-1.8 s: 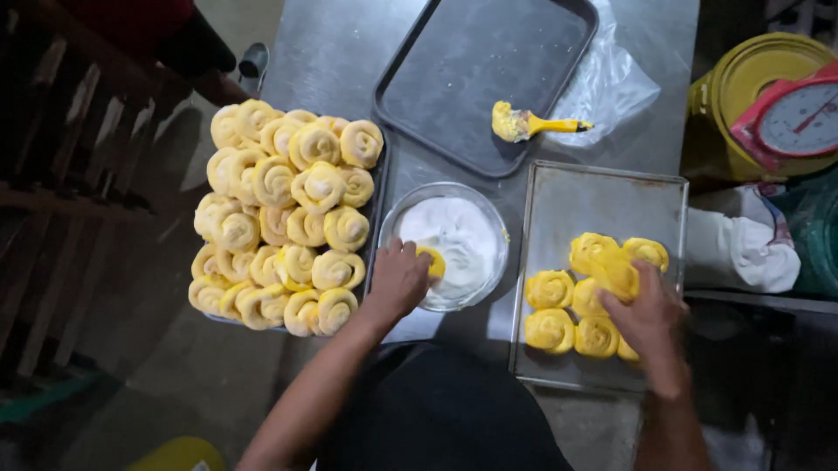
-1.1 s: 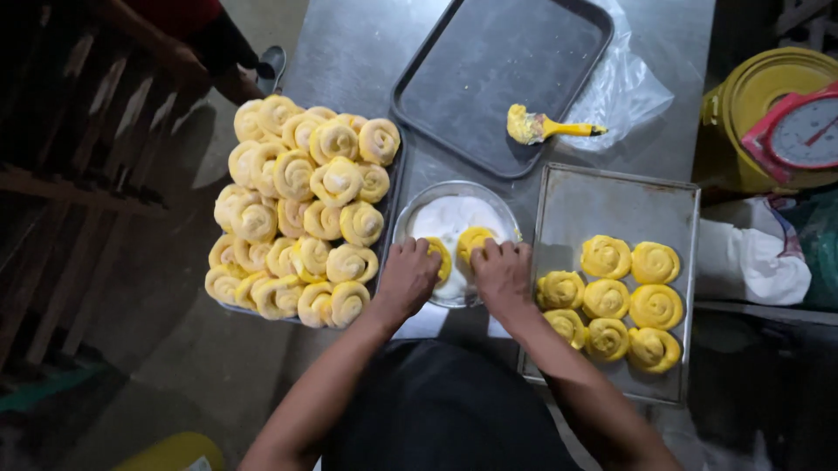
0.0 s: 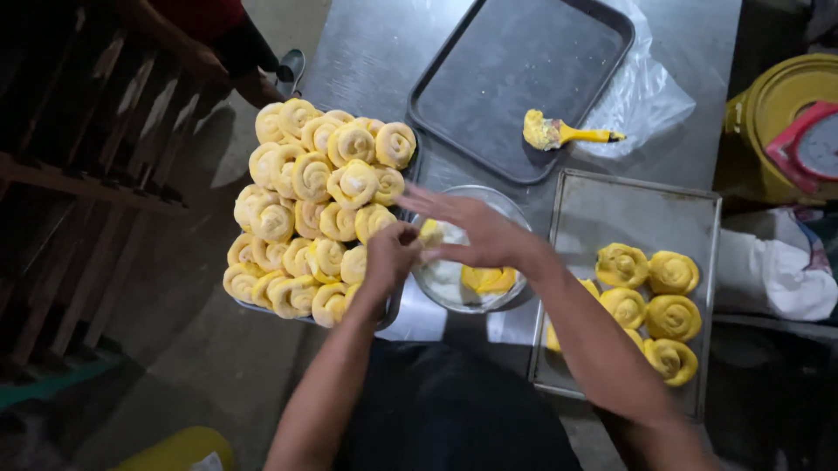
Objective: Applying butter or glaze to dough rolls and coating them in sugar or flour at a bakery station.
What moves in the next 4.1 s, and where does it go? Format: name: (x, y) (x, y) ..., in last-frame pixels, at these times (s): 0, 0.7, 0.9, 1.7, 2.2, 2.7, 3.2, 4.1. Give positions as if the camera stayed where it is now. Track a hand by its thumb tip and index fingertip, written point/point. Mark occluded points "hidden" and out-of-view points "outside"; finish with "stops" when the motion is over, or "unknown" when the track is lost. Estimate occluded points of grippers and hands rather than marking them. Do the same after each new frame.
yellow spiral roll: (429, 233) (443, 246) (445, 241) (434, 212) (428, 231) (290, 228) (303, 226) (312, 236)
yellow spiral roll: (487, 277) (469, 275) (482, 262) (477, 257) (473, 257) (481, 249) (422, 226) (354, 229)
left hand: (421, 246)/(420, 236) (448, 263)/(447, 247) (446, 260)/(446, 251) (432, 224)/(425, 222) (407, 238)/(412, 238) (282, 249)/(282, 243) (294, 253)/(288, 242) (295, 254)/(300, 244)
right hand: (439, 252)/(425, 203) (485, 288)/(476, 270) (485, 284)/(480, 266) (485, 276)/(480, 256) (485, 278)/(477, 261) (491, 266)/(480, 242) (433, 242)/(424, 220) (469, 320)/(478, 302)

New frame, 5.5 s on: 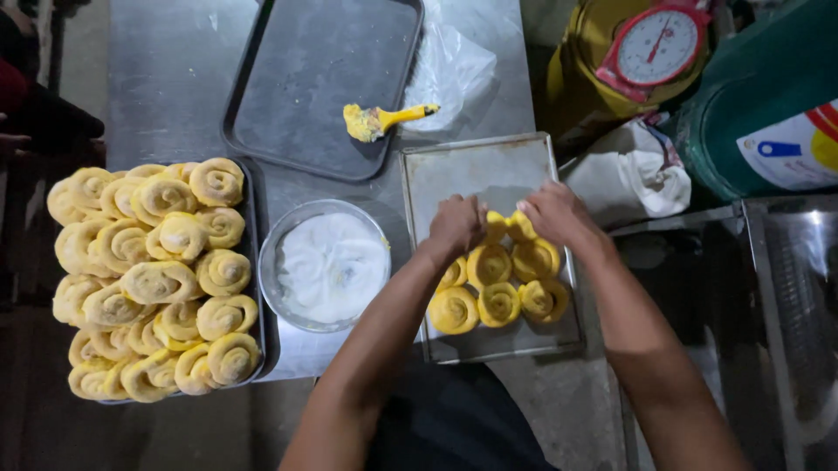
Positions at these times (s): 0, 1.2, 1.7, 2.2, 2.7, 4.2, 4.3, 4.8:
yellow spiral roll: (490, 226) (447, 254) (312, 274) (294, 260) (293, 263) (298, 265) (301, 267) (133, 313)
yellow spiral roll: (522, 225) (538, 244) (352, 251) (333, 242) (327, 263) (331, 274) (333, 275) (329, 252)
left hand: (485, 212)/(476, 210) (449, 275)/(429, 243) (301, 291)/(304, 281) (303, 278)/(299, 267) (304, 281)/(302, 275) (307, 280)/(304, 278) (309, 278)/(306, 274) (140, 323)/(129, 308)
right hand: (522, 206)/(530, 208) (524, 259)/(549, 232) (361, 272)/(358, 235) (347, 260)/(335, 238) (349, 279)/(333, 256) (347, 290)/(332, 275) (352, 291)/(336, 274) (339, 266)/(335, 254)

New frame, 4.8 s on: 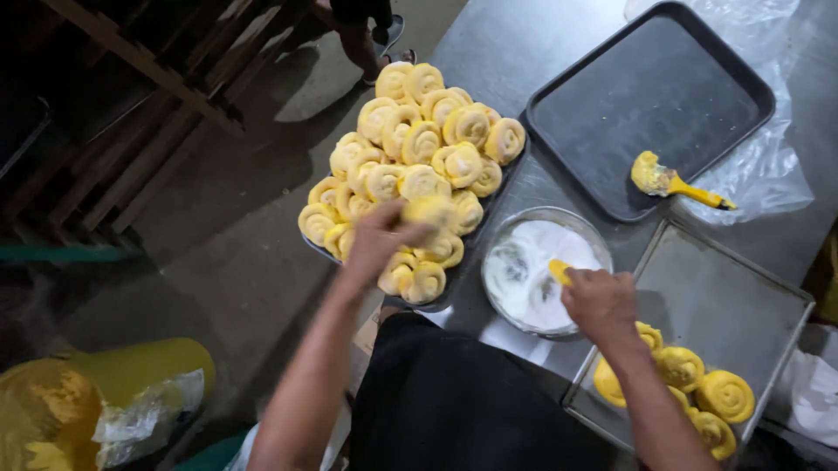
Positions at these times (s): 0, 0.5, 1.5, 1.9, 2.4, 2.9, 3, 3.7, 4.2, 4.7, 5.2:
yellow spiral roll: (428, 218) (333, 203) (334, 181) stops
yellow spiral roll: (562, 272) (435, 225) (357, 196) stops
yellow spiral roll: (724, 395) (724, 395) (724, 395) (724, 395) (715, 384) (705, 374) (713, 378) (691, 372) (674, 367) (665, 372) (665, 372)
yellow spiral roll: (712, 436) (712, 436) (712, 436) (712, 436) (712, 436) (712, 436) (695, 434) (690, 426) (692, 422) (695, 418) (694, 411)
left hand: (421, 227)/(413, 208) (317, 209)/(307, 197) (420, 250)/(420, 233) (669, 346)/(679, 327) (743, 424)/(742, 417) (738, 430)/(736, 418) (748, 432)/(747, 417) (702, 403)/(704, 390) (696, 398)/(701, 381) (604, 358)/(599, 355) (544, 325)/(536, 326)
right hand: (564, 290)/(567, 277) (453, 231)/(450, 205) (545, 342)/(549, 326) (747, 457)/(759, 451) (681, 413)/(681, 413) (715, 429)/(698, 422) (701, 432)/(700, 427) (663, 425)/(709, 415) (665, 426)/(712, 407) (652, 421)/(715, 411) (653, 419)/(713, 413)

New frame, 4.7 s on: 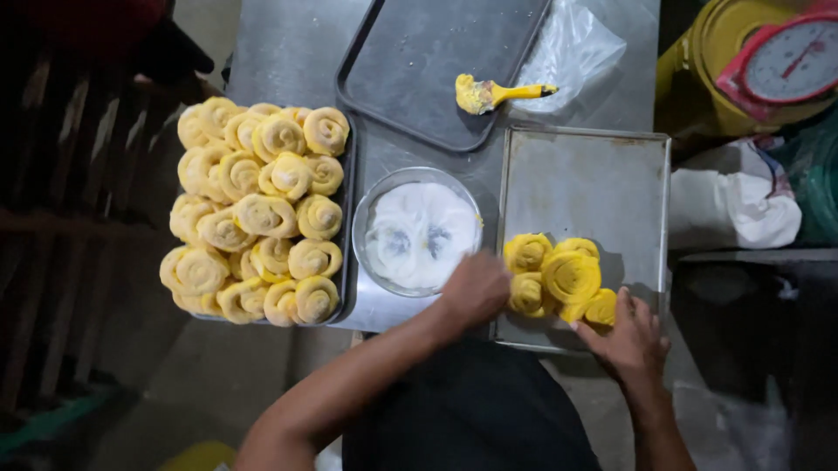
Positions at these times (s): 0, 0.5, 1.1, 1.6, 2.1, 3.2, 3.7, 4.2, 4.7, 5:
yellow spiral roll: (571, 276) (571, 276) (577, 278) (583, 268) (409, 225) (397, 209) (384, 225) (384, 223) (381, 223) (271, 232)
yellow spiral roll: (600, 307) (598, 302) (603, 307) (604, 309) (504, 247) (436, 210) (435, 215) (430, 216) (435, 223) (441, 206)
left hand: (500, 293)/(496, 292) (441, 287)/(436, 290) (554, 287)/(556, 278) (595, 296)/(602, 270) (391, 244)/(413, 216) (402, 234)/(399, 225) (375, 240)/(380, 225) (395, 242)/(392, 237) (389, 245)/(390, 239) (266, 253)/(267, 245)
right hand: (572, 326)/(625, 289) (573, 324)/(625, 291) (579, 322)/(629, 298) (593, 327)/(624, 288) (513, 269)/(505, 221) (444, 234)/(437, 219) (451, 235)/(436, 221) (447, 239)/(430, 227) (445, 245)/(438, 218) (455, 215)/(455, 196)

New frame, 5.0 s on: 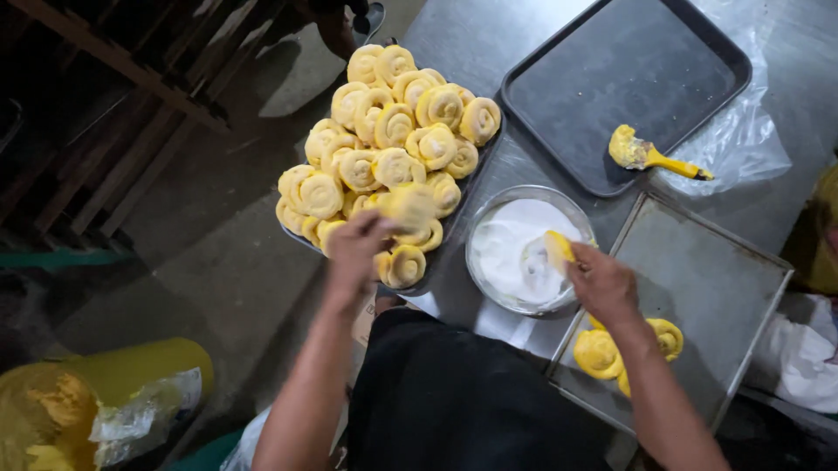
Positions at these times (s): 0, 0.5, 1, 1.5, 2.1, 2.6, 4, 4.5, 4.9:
yellow spiral roll: (410, 208) (342, 214) stops
yellow spiral roll: (560, 251) (451, 225) (385, 232) stops
yellow spiral roll: (616, 317) (616, 317) (616, 317) (616, 317) (620, 322) (625, 336) (527, 228) (542, 246) (531, 260)
yellow spiral roll: (664, 339) (664, 339) (664, 339) (664, 339) (656, 346) (660, 356) (654, 384) stops
left hand: (391, 224)/(392, 216) (322, 225)/(316, 218) (282, 261)/(280, 254) (493, 266)/(496, 251) (619, 311)/(619, 306) (629, 325)/(623, 316) (524, 239)/(518, 231) (531, 254)/(542, 245) (518, 264)/(525, 254)
right hand: (569, 264)/(574, 246) (479, 229)/(475, 209) (444, 236)/(443, 222) (674, 344)/(678, 335) (676, 330)/(673, 324) (682, 352)/(680, 349) (640, 394)/(678, 379) stops

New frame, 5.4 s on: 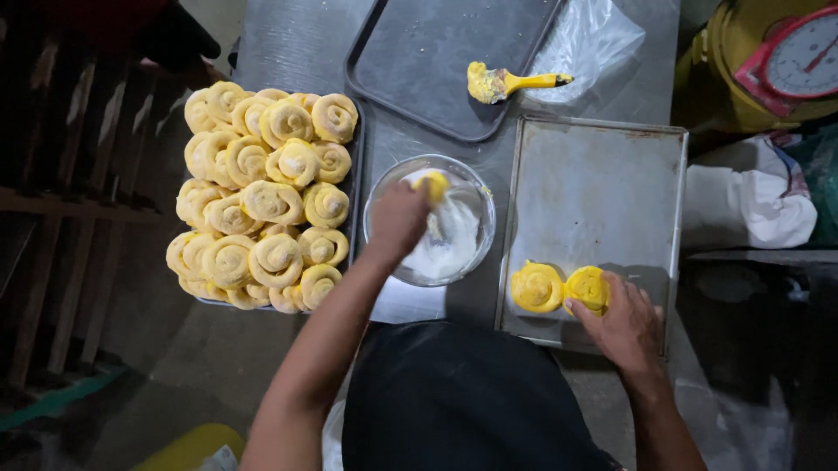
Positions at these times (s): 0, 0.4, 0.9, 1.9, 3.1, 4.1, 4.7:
yellow spiral roll: (432, 188) (447, 221) (450, 212) (389, 171) (384, 191) (290, 209) (276, 210)
yellow spiral roll: (588, 288) (586, 292) (584, 288) (418, 225) (437, 228) (452, 212) (388, 195)
left hand: (421, 201)/(421, 188) (440, 238)/(452, 225) (445, 228)/(444, 221) (402, 190)/(377, 178) (368, 199)/(377, 187) (281, 215)/(279, 191) (269, 209)/(272, 202)
right hand: (570, 307)/(606, 276) (581, 306)/(608, 274) (566, 306)/(607, 267) (427, 246)/(426, 214) (430, 258)/(432, 232) (452, 232)/(456, 203) (396, 214)/(397, 189)

